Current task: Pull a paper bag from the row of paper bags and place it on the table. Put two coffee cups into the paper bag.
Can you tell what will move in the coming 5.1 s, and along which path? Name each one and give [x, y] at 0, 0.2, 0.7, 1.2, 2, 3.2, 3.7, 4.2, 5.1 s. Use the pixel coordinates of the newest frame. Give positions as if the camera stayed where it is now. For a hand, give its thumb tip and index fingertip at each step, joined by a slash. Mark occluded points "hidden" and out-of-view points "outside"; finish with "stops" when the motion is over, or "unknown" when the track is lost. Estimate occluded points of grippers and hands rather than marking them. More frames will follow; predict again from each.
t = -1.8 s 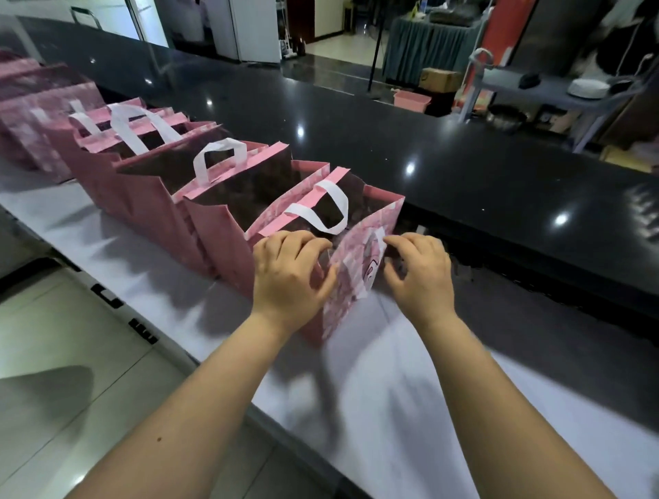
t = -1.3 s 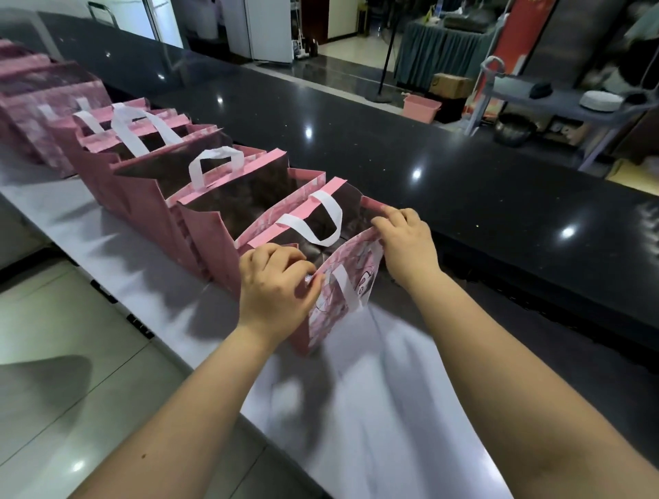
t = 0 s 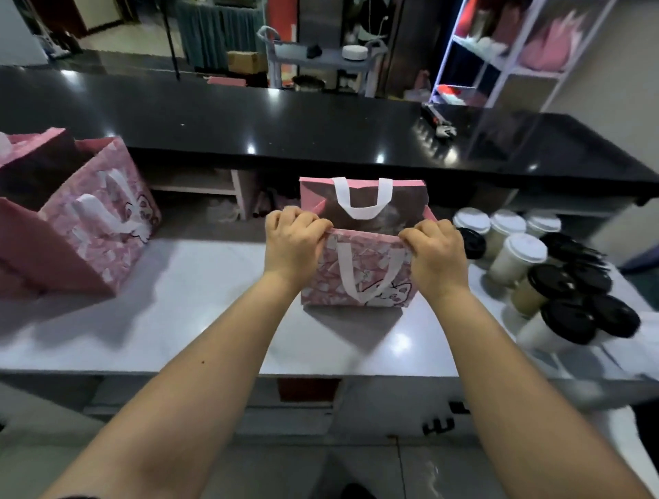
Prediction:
pink patterned bag with white handles: [362, 250] [382, 259] [373, 254] [373, 254] [373, 254] [373, 254] [373, 254] [363, 259] [375, 261]
white coffee cup with black lid: [471, 245] [471, 245] [471, 245] [471, 245] [459, 252] [460, 157] [390, 195] [390, 256] hidden
left hand: [320, 232]/[323, 228] [342, 240]/[345, 232] [483, 287]/[486, 270] [505, 275]/[512, 270] [444, 254]/[445, 239] [389, 205]/[389, 193] [347, 234]/[354, 190] [338, 261]/[346, 177] [338, 281]/[340, 185]
right hand: [420, 246]/[409, 238] [439, 258]/[428, 246] [523, 290]/[524, 274] [545, 284]/[544, 271] [460, 264]/[456, 233] [453, 172]/[469, 117] [380, 204]/[399, 157] [386, 272]/[379, 230] [330, 280]/[321, 248]

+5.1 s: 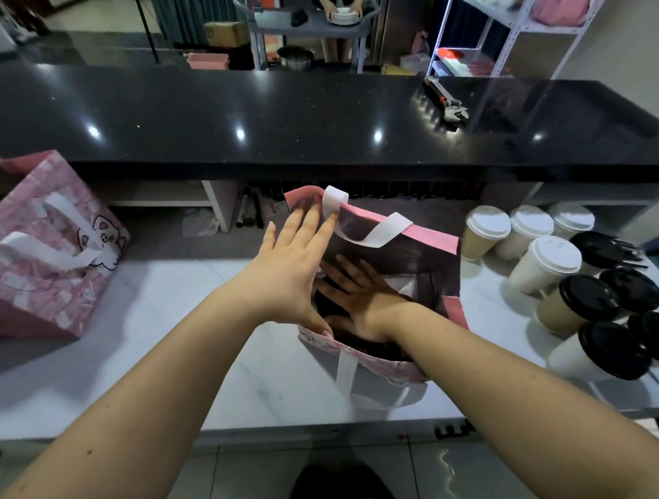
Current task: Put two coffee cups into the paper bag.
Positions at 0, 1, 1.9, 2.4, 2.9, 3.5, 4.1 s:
pink patterned bag with white handles: [381, 293] [385, 284] [385, 284] [385, 284] [385, 284] [370, 281] [368, 279]
brown coffee cup with white lid: [483, 231] [483, 231] [488, 231] [491, 223] [527, 179] [434, 209] [396, 262]
left hand: [335, 331]/[332, 208] [457, 215]/[456, 201] [479, 220]/[493, 203] [484, 203]/[500, 183] [472, 186]/[482, 164] [396, 276]/[418, 212] [381, 317]/[400, 205]
right hand: [327, 316]/[315, 275] [495, 233]/[486, 221] [493, 238]/[484, 207] [483, 242]/[478, 203] [510, 202]/[521, 147] [437, 231]/[432, 160] [410, 274]/[389, 227]

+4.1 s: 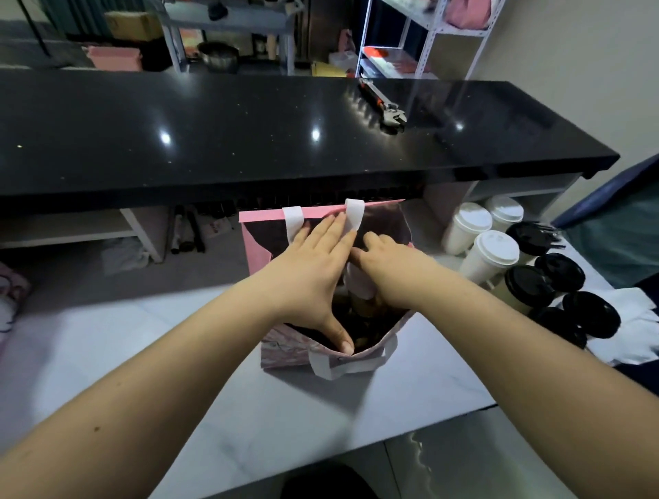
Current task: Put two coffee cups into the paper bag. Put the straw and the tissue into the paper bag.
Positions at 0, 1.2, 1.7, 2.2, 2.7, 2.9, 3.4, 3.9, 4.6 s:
brown coffee cup with white lid: [360, 286] [364, 308] stops
left hand: [351, 348]/[357, 222] [347, 352]/[350, 231] [344, 342]/[343, 230] [349, 289]/[349, 228] [439, 270]/[432, 248] [552, 320]/[540, 295] outside [629, 282]/[620, 267] [558, 237]/[549, 228]
right hand: [373, 290]/[345, 243] [356, 312]/[333, 270] [333, 323]/[328, 267] [339, 282]/[325, 254] [471, 279]/[458, 263] [593, 337]/[582, 317] outside outside/[657, 280] [570, 237]/[555, 228]

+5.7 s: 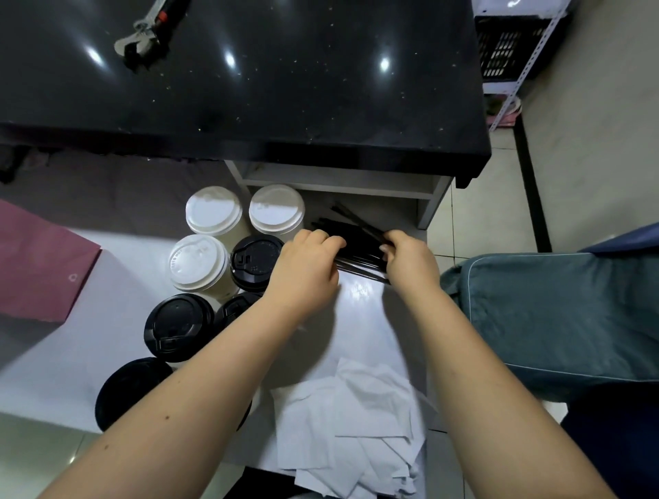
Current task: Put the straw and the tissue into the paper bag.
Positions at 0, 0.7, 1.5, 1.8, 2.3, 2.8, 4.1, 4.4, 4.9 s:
pink patterned bag with white handles: [41, 265] [41, 265] [41, 265] [41, 265] [41, 265] [35, 258] [24, 287] stops
black wrapped straws: [360, 223] [344, 217] outside outside outside outside hidden hidden hidden
left hand: [327, 264]/[339, 237] [299, 254]/[309, 229] outside outside outside outside outside outside outside/[253, 481]
right hand: [390, 246]/[384, 241] [367, 258]/[361, 254] outside outside outside outside outside outside outside

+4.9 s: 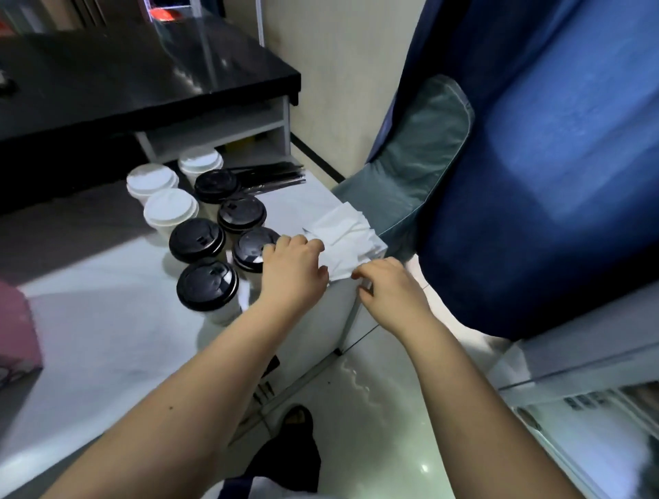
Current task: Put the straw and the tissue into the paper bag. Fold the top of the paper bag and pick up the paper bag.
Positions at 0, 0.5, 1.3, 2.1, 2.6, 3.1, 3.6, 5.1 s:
pink patterned bag with white handles: [15, 334] [15, 334] [15, 334] [15, 334] [15, 334] [15, 334] outside outside
white tissue: hidden [343, 216] [328, 233] [303, 168] [120, 230] outside outside hidden
left hand: [320, 263]/[316, 246] [322, 223]/[321, 211] [314, 212]/[312, 201] [270, 172]/[262, 155] [56, 267]/[36, 236] outside outside outside
right hand: [362, 284]/[354, 274] [359, 217]/[352, 209] [337, 226]/[331, 224] [318, 155]/[313, 154] [165, 201]/[148, 202] outside outside outside

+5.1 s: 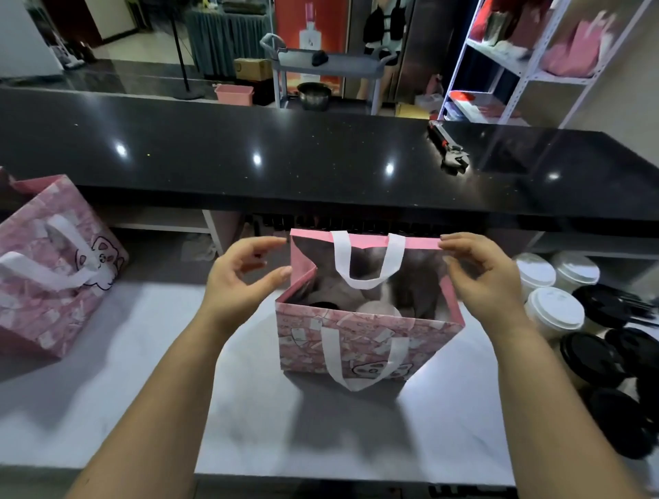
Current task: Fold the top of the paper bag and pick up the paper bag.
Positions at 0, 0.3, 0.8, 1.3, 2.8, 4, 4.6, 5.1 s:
pink patterned bag with white handles: [366, 314] [364, 314] [356, 322] stops
left hand: [293, 275]/[284, 247] [299, 320]/[289, 288] [302, 307]/[305, 295] [307, 291]/[302, 281] [316, 274]/[310, 262] [304, 277]/[303, 265] [290, 289]/[290, 279] [286, 278]/[294, 271]
right hand: [449, 263]/[444, 249] [462, 320]/[440, 291] [422, 312]/[415, 306] [408, 290]/[407, 276] [425, 200]/[410, 229] [411, 274]/[431, 269] [417, 290]/[421, 279] [426, 280]/[414, 277]

